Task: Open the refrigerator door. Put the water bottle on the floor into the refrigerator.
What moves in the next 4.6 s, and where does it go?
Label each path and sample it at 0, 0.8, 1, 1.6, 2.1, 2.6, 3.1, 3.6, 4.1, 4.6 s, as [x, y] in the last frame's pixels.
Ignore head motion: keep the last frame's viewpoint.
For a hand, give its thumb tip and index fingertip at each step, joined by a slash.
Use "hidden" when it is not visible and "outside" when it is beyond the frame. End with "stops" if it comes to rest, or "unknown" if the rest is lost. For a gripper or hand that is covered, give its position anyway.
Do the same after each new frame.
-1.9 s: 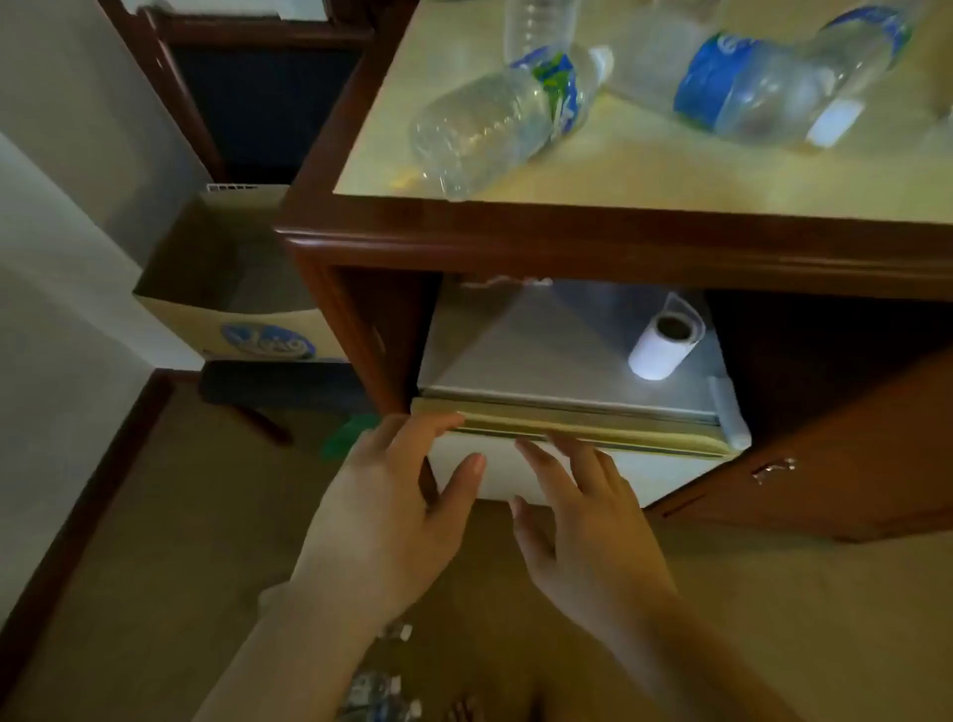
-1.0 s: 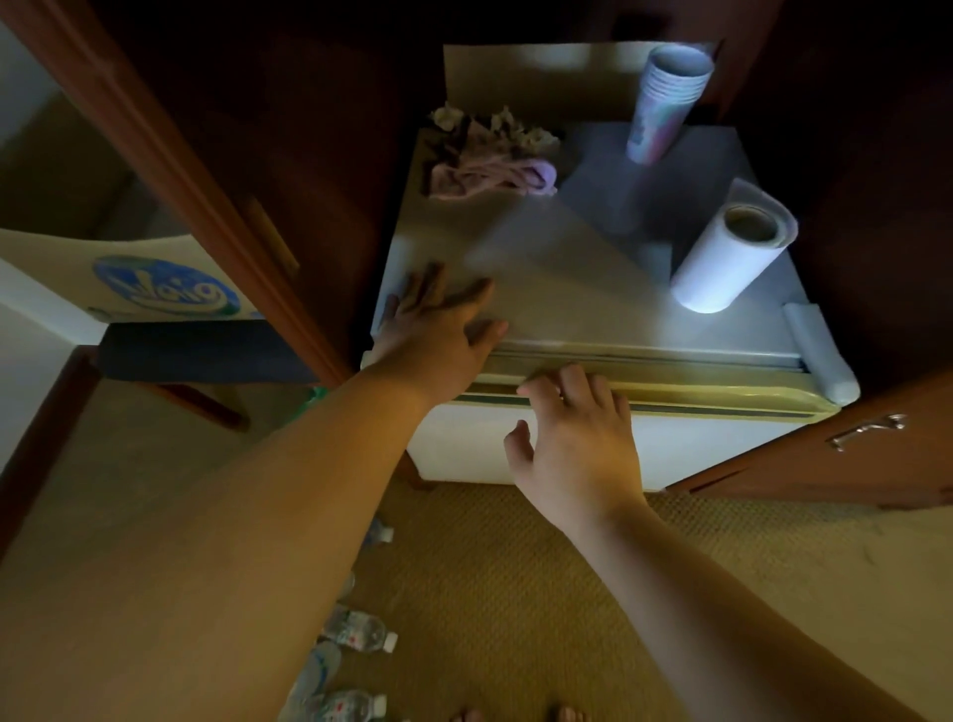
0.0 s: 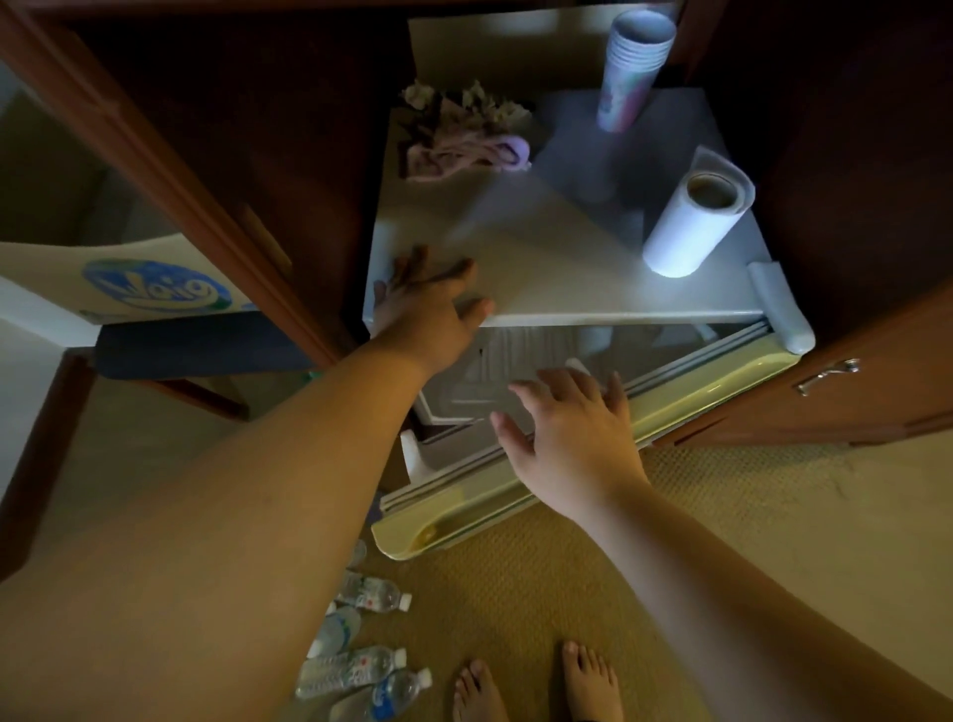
white mini refrigerator door: [588, 444] [762, 612] [845, 603] [952, 566] [932, 564] [671, 446] stops
water bottle with blue-green label: [381, 697] [381, 697] [381, 697] [381, 697] [381, 697] [381, 697] [381, 697] [381, 697] [380, 699] [421, 707]
water bottle with white floral label: [350, 671] [350, 671] [350, 671] [350, 671] [350, 671] [350, 671] [350, 671] [350, 671] [351, 665] [389, 669]
left hand: [484, 304]/[468, 261] [560, 328]/[543, 284] [581, 341]/[573, 287] [595, 346]/[577, 286] [591, 362]/[577, 287] [377, 577]/[352, 541] outside [371, 702]/[363, 714] [411, 677]/[423, 677] outside
right hand: [501, 415]/[520, 390] [741, 519]/[859, 475] [802, 509]/[909, 457] [865, 472]/[951, 420] [837, 480]/[942, 421] [482, 575]/[495, 487] [362, 697]/[346, 616] [378, 689]/[362, 663] [391, 671]/[391, 651] [388, 668]/[394, 649]

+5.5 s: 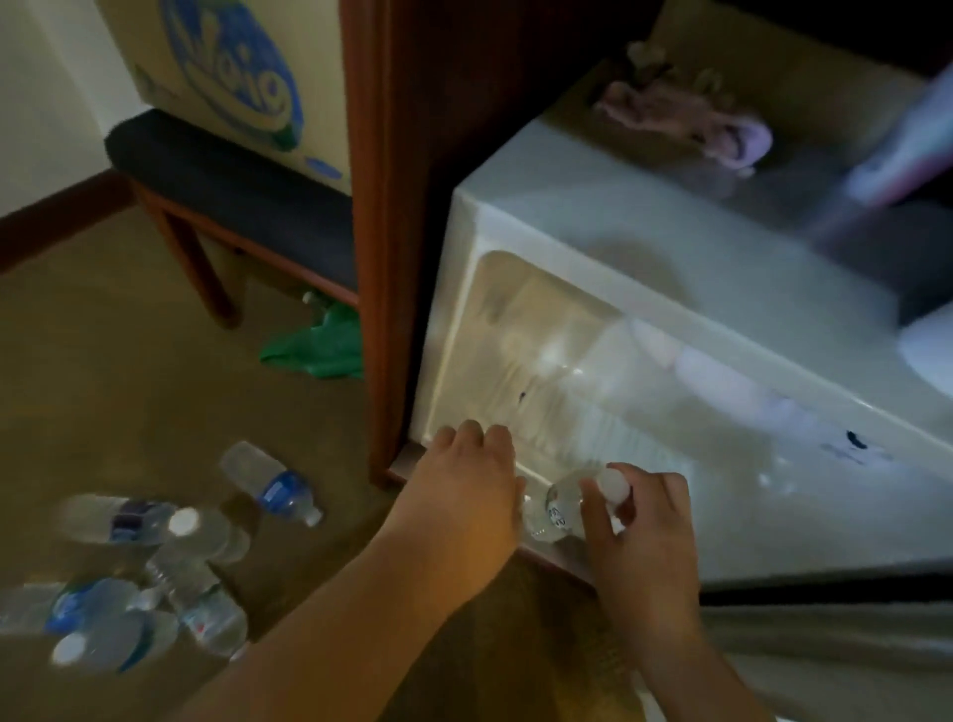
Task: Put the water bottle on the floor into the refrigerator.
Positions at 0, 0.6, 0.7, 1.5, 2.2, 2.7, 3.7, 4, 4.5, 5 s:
water bottle with blue-green label: [423, 587] [583, 428] [577, 432] [558, 435] [616, 419] [656, 424] stops
water bottle with white floral label: [563, 506] [644, 443] [652, 437] [703, 425] [706, 435] stops
left hand: [529, 463]/[514, 438] [608, 403]/[597, 385] [611, 405]/[597, 385] [596, 405]/[581, 394] [659, 397]/[644, 374] [704, 392]/[700, 370] [705, 405]/[698, 377] [703, 420]/[700, 378] [505, 439]/[510, 429] [174, 534]/[147, 519]
right hand: [591, 485]/[600, 473] [677, 429]/[687, 426] [689, 424]/[696, 422] [720, 412]/[755, 413] [651, 464]/[708, 449] [584, 483]/[609, 461] [554, 492]/[582, 462] [554, 491]/[581, 463] [471, 472]/[478, 462] [253, 598]/[270, 587]

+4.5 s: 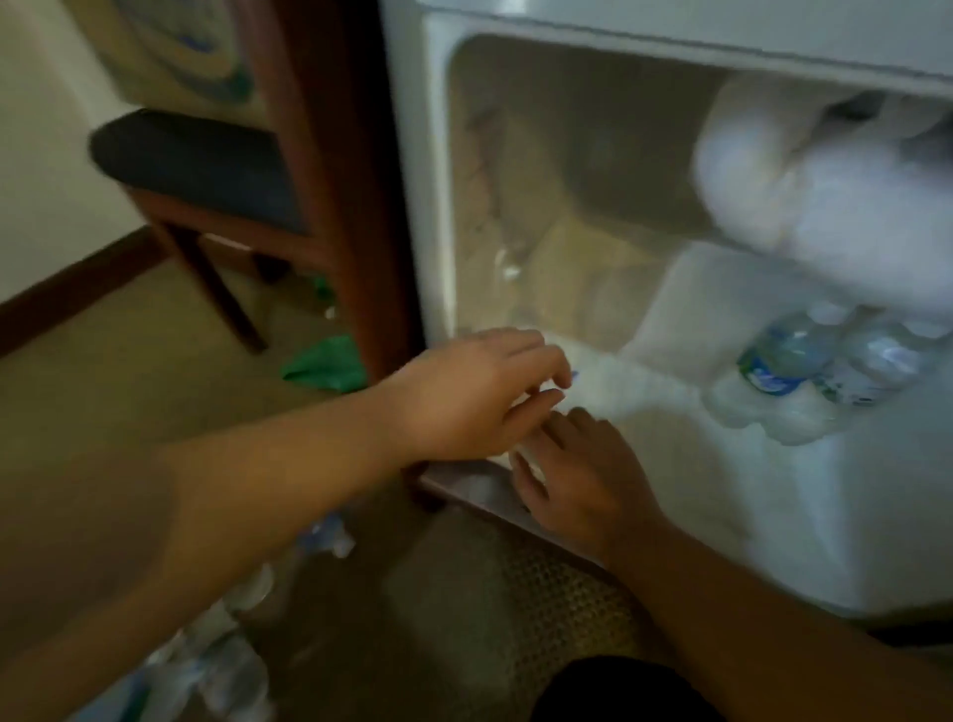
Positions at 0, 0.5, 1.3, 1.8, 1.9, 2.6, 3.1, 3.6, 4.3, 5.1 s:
water bottle with blue-green label: hidden [48, 719] outside [213, 483] [276, 461] [554, 358] [565, 359] [592, 351] [595, 348] [626, 338]
water bottle with white floral label: hidden [176, 670] [182, 664] [329, 496] [411, 454] [699, 334] [697, 328] [705, 325] [715, 332] [711, 337]
left hand: [553, 392]/[559, 380] [138, 551]/[115, 534] [43, 710]/[63, 657] [240, 478]/[228, 437] [308, 447]/[304, 414] [580, 335]/[592, 298] [596, 326]/[605, 289] [619, 310]/[627, 273] [622, 302]/[627, 269] [650, 289]/[657, 267]
right hand: [516, 458]/[526, 446] [250, 641]/[274, 627] [207, 619]/[226, 595] [346, 472]/[369, 410] [427, 407]/[447, 351] [721, 302]/[755, 285] [733, 284]/[777, 264] [669, 352]/[712, 351] [681, 368]/[717, 381] [632, 439]/[655, 422]

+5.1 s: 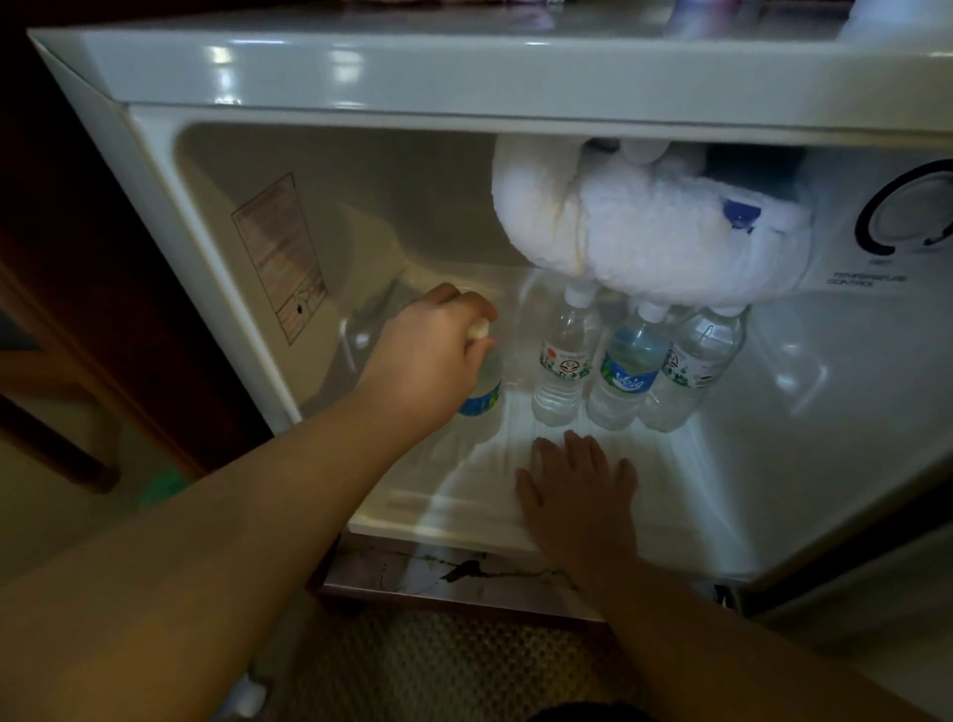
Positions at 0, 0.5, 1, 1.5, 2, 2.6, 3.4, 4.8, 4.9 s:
water bottle with blue-green label: [478, 384] [508, 366] [517, 364] [511, 362] stops
water bottle with blue-green label: outside outside outside outside outside outside outside [330, 462] [338, 456]
water bottle with white and black label: outside outside outside outside outside outside outside [437, 384] [443, 380]
left hand: [488, 331]/[490, 308] [518, 304]/[520, 280] [534, 296]/[535, 272] [531, 306]/[519, 268] [416, 472]/[415, 441] outside outside [380, 387]/[368, 385] [387, 380]/[371, 376]
right hand: [524, 473]/[544, 448] [523, 473]/[542, 447] [523, 471]/[540, 444] [523, 471]/[538, 443] [479, 479]/[487, 456] outside outside [414, 323]/[422, 291] [416, 313]/[425, 284]

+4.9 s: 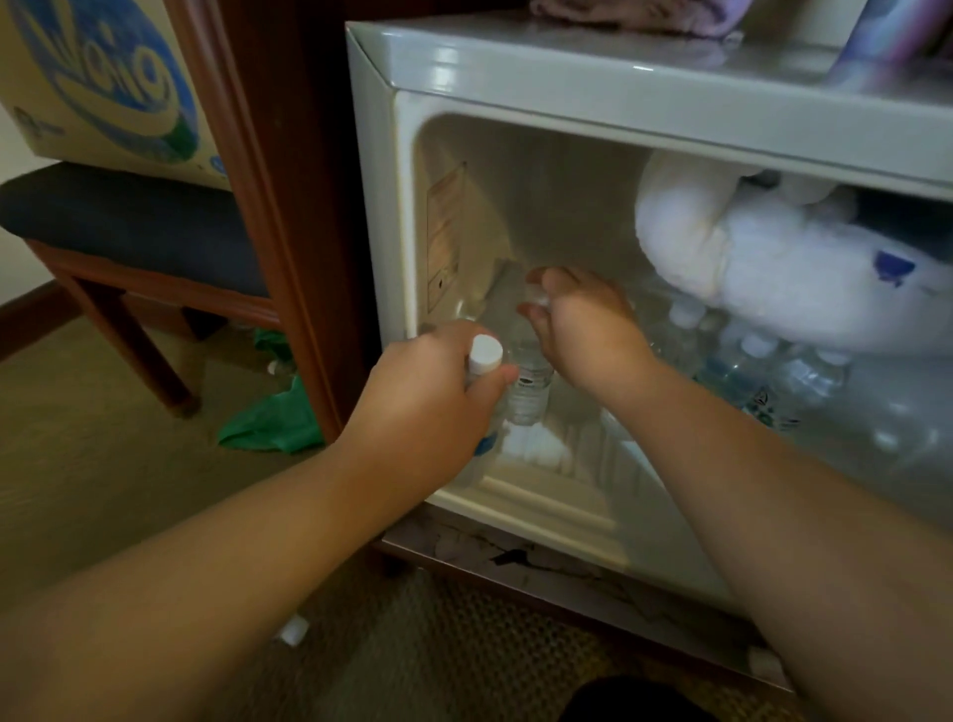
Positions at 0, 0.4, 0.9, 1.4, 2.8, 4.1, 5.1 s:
water bottle with white floral label: [675, 339] [675, 339] [675, 339] [675, 339] [677, 374] [668, 371] [668, 371]
water bottle with blue-green label: [482, 417] [490, 409] [525, 346] [519, 355] [513, 363] [513, 363] [506, 344]
water bottle with white and black label: [530, 372] [534, 359] [551, 345] [551, 345] [547, 360] [548, 349] [551, 347]
left hand: [514, 359]/[494, 354] [517, 350]/[494, 350] [547, 302]/[522, 298] [552, 278]/[534, 268] [637, 317]/[626, 267] [584, 321]/[598, 275] [521, 287]/[527, 275]
right hand: [526, 305]/[536, 279] [537, 288]/[545, 269] [523, 492]/[532, 455] [521, 493]/[527, 445] [614, 420]/[658, 416] [570, 438]/[582, 441] [552, 479]/[579, 436]

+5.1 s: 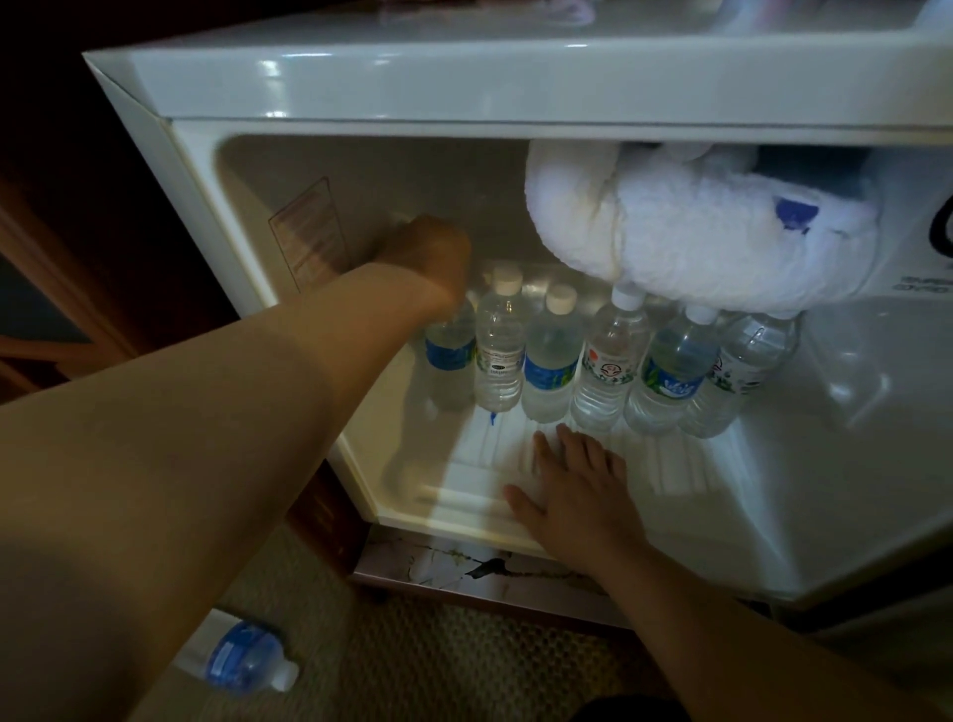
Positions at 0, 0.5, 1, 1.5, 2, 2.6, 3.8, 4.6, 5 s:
water bottle with dark navy label: hidden outside outside outside [189, 698] [474, 481] [708, 414] [702, 412] [694, 409]
water bottle with plain blue label: [234, 654] [234, 654] [234, 654] [229, 638] [319, 631] [681, 423] [757, 415] [750, 410] [746, 409]
left hand: [442, 292]/[449, 278] [415, 337]/[403, 324] outside/[10, 718] outside [179, 648]/[202, 595] [512, 441]/[493, 416] [736, 370]/[715, 361] [730, 394]/[710, 350] [730, 380]/[695, 339]
right hand: [512, 484]/[541, 433] [491, 497]/[506, 470] outside/[203, 665] [237, 659]/[252, 631] [264, 610]/[265, 550] [700, 368]/[710, 358] [789, 370]/[821, 332] [781, 381]/[798, 339] [780, 367]/[789, 326]

